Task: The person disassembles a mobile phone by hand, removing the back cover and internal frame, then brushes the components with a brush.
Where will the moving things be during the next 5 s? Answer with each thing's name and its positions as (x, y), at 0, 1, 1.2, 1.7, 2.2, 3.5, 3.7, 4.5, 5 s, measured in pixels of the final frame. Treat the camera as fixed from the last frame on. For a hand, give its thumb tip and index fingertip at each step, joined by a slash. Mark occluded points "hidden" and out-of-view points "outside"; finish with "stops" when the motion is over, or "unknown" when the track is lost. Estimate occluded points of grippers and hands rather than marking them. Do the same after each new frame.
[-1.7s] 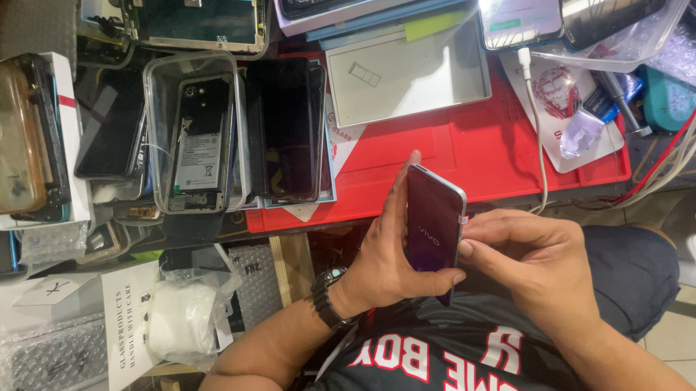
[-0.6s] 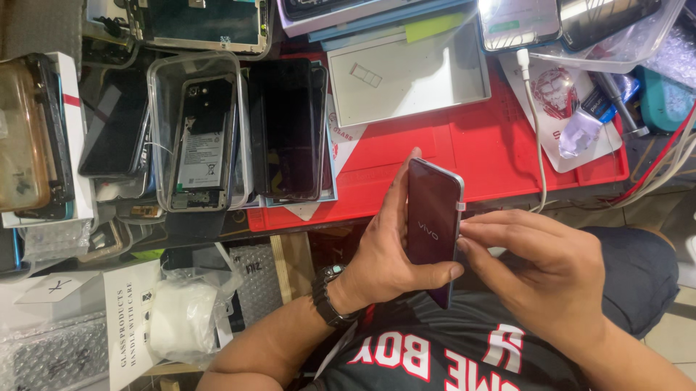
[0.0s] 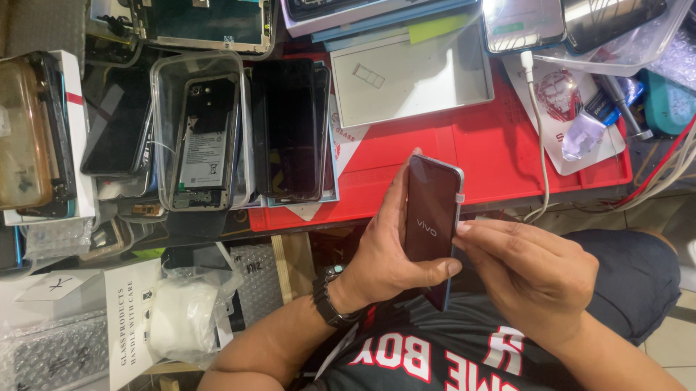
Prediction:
vivo smartphone: (433, 228) (431, 227) (433, 227) (433, 228) (434, 227) (436, 229) (436, 229) (475, 222) (497, 226)
left hand: (456, 267)/(416, 153) (452, 266)/(415, 149) (454, 266)/(415, 150) (458, 268)/(421, 152) (457, 266)/(420, 151) (462, 271)/(421, 151) (461, 271)/(421, 151) (454, 226)/(465, 203) (480, 251)/(484, 185)
right hand: (464, 237)/(467, 223) (458, 241)/(464, 227) (459, 243)/(469, 224) (471, 232)/(461, 224) (466, 246)/(459, 235) (467, 251)/(460, 244) (466, 251)/(461, 245) (498, 256)/(500, 239) (489, 282)/(502, 204)

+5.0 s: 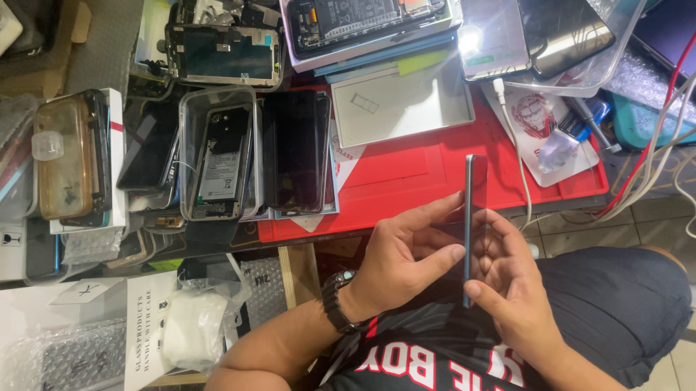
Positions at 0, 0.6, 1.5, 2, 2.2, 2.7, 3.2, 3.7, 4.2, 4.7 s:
vivo smartphone: (474, 230) (463, 238) (479, 254) (498, 285) (506, 299) (507, 295) (498, 244) (494, 192) (499, 162) (471, 179)
left hand: (456, 250)/(459, 192) (453, 211)/(455, 157) (424, 243)/(454, 227) (439, 271)/(458, 266) (449, 291)/(472, 281) (437, 292)/(461, 285) (434, 228)/(459, 207) (463, 224)/(474, 183) (436, 243)/(445, 196) (441, 252)/(433, 195)
right hand: (469, 282)/(482, 213) (463, 301)/(481, 219) (455, 279)/(504, 232) (496, 321)/(519, 254) (507, 329)/(522, 268) (510, 316)/(533, 266) (479, 277)/(525, 226) (490, 231)/(510, 192) (497, 190)/(505, 169) (497, 202)/(473, 162)

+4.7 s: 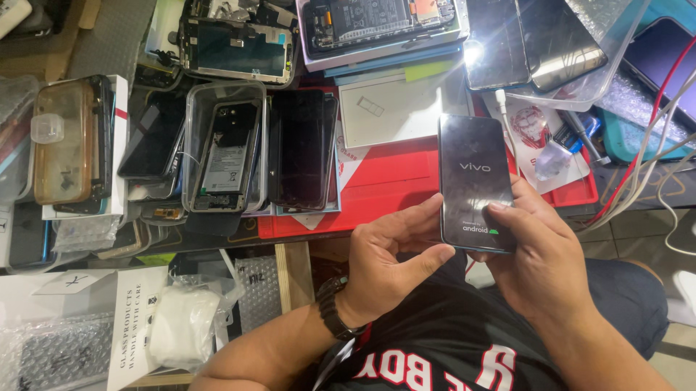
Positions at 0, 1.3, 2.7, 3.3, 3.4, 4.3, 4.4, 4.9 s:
vivo smartphone: (476, 182) (495, 169) (491, 167) (442, 209) (445, 214) (472, 255) (476, 260) (483, 283)
left hand: (445, 252)/(439, 198) (424, 249)/(436, 201) (418, 234)/(433, 201) (456, 238)/(422, 113) (448, 244)/(423, 129) (427, 224)/(443, 194) (431, 232)/(448, 206) (437, 262)/(455, 240)
right hand: (500, 206)/(478, 168) (446, 223)/(477, 138) (453, 219)/(470, 149) (449, 262)/(453, 167) (451, 264)/(452, 172) (467, 305)/(479, 229) (470, 309)/(485, 238) (482, 326)/(492, 266)

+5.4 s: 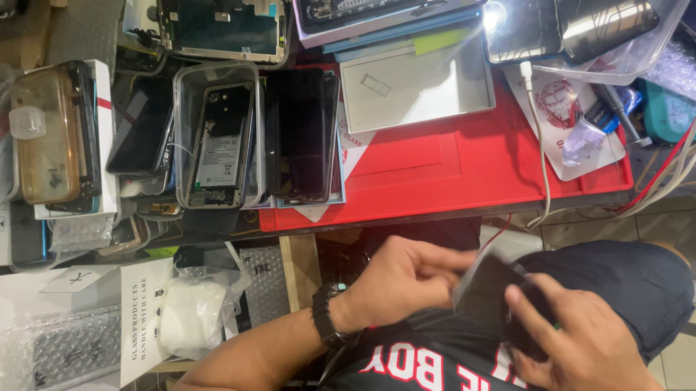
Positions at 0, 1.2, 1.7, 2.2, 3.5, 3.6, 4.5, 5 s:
vivo smartphone: (506, 304) (493, 288) (512, 314) (534, 325) (542, 318) (543, 320) (562, 334) (581, 340)
left hand: (450, 290)/(477, 262) (457, 284)/(478, 212) (462, 301)/(498, 267) (473, 304)/(494, 308) (529, 268)/(541, 277) (522, 274)/(538, 278) (520, 338)/(554, 302) (509, 353)/(558, 314)
right hand: (514, 347)/(509, 296) (490, 337)/(500, 274) (533, 355)/(523, 304) (576, 348)/(555, 301) (536, 311)/(563, 254) (538, 312)/(565, 257) (570, 319)/(621, 291) (589, 327)/(655, 318)

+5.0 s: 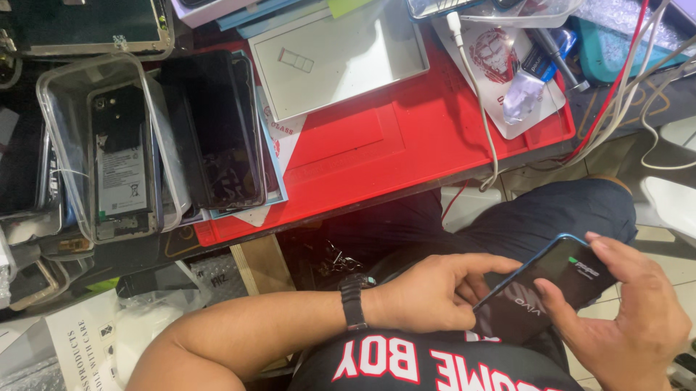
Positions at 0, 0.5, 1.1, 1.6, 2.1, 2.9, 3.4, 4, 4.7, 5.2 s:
vivo smartphone: (539, 291) (545, 272) (480, 284) (422, 239) (444, 240) (458, 206) (447, 200) (444, 205) (403, 175) (423, 174)
blue phone back cover: hidden hidden hidden hidden (420, 248) (402, 230) (393, 221) (392, 221) (322, 164) (335, 168)
left hand: (475, 320)/(516, 270) (478, 295)/(500, 264) (430, 337)/(466, 256) (423, 296)/(434, 185) (434, 285)/(419, 169) (409, 264)/(386, 149) (399, 251)/(371, 157) (399, 251)/(369, 156) (325, 178)/(292, 112) (337, 179)/(312, 103)
right hand: (545, 275)/(604, 257) (563, 266)/(632, 246) (508, 305)/(540, 249) (442, 312)/(457, 230) (465, 297)/(458, 218) (500, 267)/(462, 202) (477, 260)/(458, 205) (471, 267)/(459, 205) (419, 235)/(437, 167) (471, 217)/(428, 182)

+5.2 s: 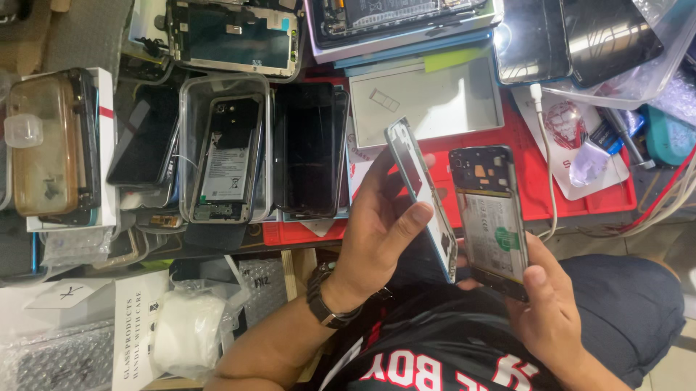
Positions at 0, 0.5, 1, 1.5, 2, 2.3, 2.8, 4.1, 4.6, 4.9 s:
vivo smartphone: (489, 220) (508, 221) (516, 221) (514, 223) (512, 222) (510, 221) (500, 220) (453, 214) (442, 216) (434, 208)
blue phone back cover: (422, 200) (431, 208) (446, 223) (453, 224) (459, 227) (461, 227) (441, 203) (462, 165) (458, 163) (459, 160)
left hand: (427, 209)/(409, 143) (432, 224)/(418, 149) (446, 249)/(427, 159) (456, 247)/(435, 158) (460, 251)/(442, 158) (463, 252)/(445, 158) (442, 214)/(432, 149) (425, 179)/(429, 163) (426, 175)/(424, 155) (419, 169)/(413, 152)
right hand: (534, 267)/(491, 229) (552, 259)/(504, 231) (541, 249)/(502, 223) (535, 247)/(500, 228) (529, 248)/(495, 234) (530, 250)/(494, 238) (533, 249)/(488, 223) (429, 273)/(420, 279) outside unknown

